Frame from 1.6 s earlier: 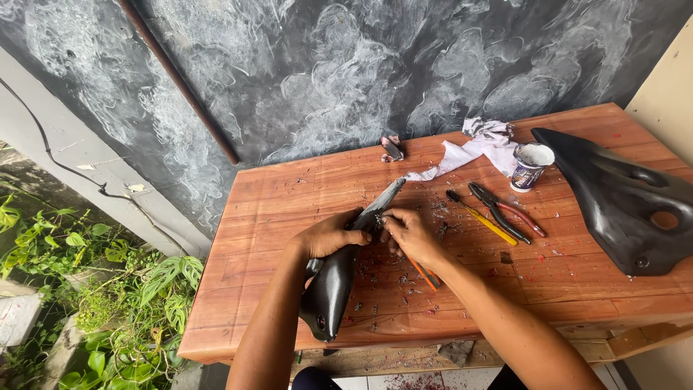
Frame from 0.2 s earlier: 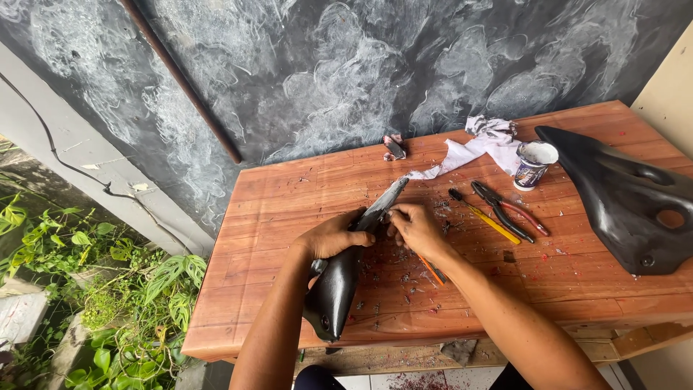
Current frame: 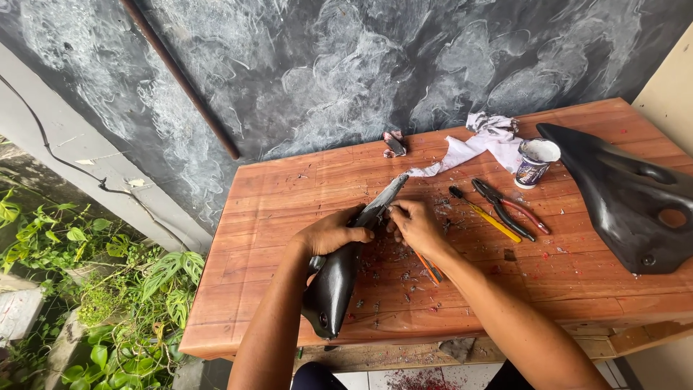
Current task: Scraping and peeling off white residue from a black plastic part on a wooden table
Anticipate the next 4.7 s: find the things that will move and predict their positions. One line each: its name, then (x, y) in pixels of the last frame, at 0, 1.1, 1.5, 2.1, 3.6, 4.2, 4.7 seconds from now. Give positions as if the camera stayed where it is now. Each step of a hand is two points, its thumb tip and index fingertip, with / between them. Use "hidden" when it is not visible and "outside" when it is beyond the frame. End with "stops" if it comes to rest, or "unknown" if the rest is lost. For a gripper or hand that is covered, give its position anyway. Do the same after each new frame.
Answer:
orange utility knife: (428, 268) (424, 272) (408, 280) (408, 276) (414, 280) stops
right hand: (392, 213)/(386, 212) (390, 217)/(384, 217) (381, 225)/(373, 226) stops

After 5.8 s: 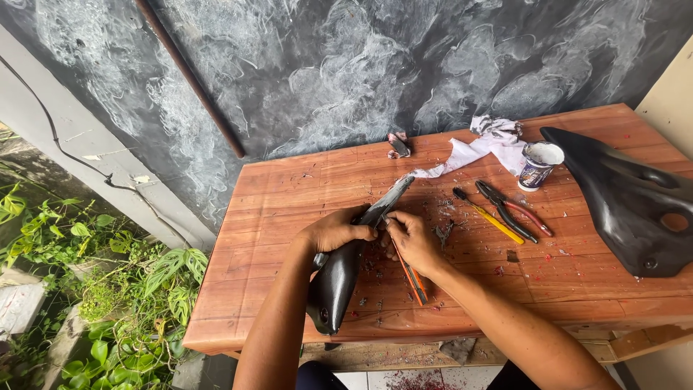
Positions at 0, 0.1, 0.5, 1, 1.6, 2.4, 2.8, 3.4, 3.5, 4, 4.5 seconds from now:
orange utility knife: (413, 281) (412, 281) (435, 271) (444, 269) (436, 286) hidden hidden hidden hidden hidden hidden
left hand: (378, 240)/(372, 212) (377, 242)/(372, 212) (379, 243)/(374, 214) (382, 248)/(373, 214) (385, 249)/(374, 217) (380, 247)/(373, 215) (383, 250)/(374, 217) (382, 254)/(374, 220) (380, 252)/(374, 224) stops
right hand: (389, 224)/(381, 224) (388, 224)/(380, 225) (398, 217)/(391, 217) (402, 216)/(397, 217) (393, 230)/(387, 229) (404, 213)/(400, 208) (402, 219)/(396, 214) (386, 240)/(376, 234) (392, 235)/(383, 228) (397, 224)/(392, 214) (387, 240)/(379, 233)

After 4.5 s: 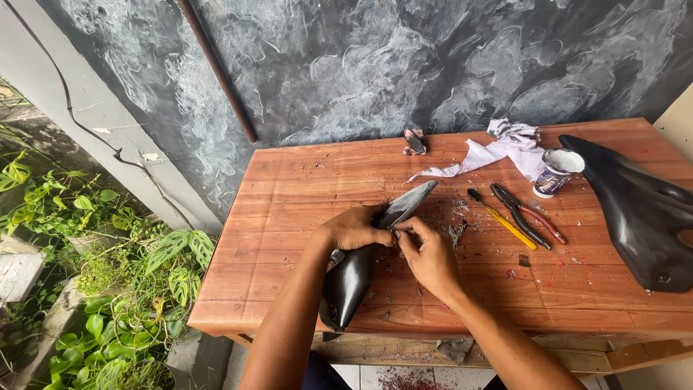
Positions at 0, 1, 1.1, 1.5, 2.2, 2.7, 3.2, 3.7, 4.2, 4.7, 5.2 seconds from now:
right hand: (403, 238)/(396, 229) (401, 238)/(394, 230) (407, 231)/(401, 224) (412, 219)/(408, 212) (410, 228)/(404, 220) (420, 221)/(415, 215) (405, 235)/(399, 227) (415, 226)/(409, 221) (406, 238)/(399, 229) (417, 226)/(413, 220) (421, 223)/(417, 215)

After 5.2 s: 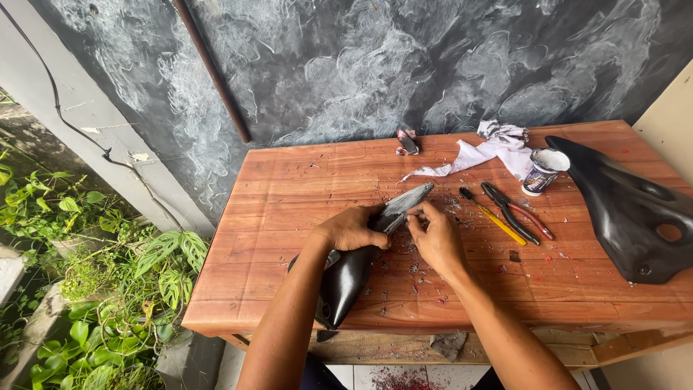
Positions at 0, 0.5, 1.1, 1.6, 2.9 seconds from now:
right hand: (412, 221)/(409, 214) (402, 232)/(399, 225) (402, 237)/(396, 229) (404, 235)/(398, 227) (396, 243)/(391, 237)

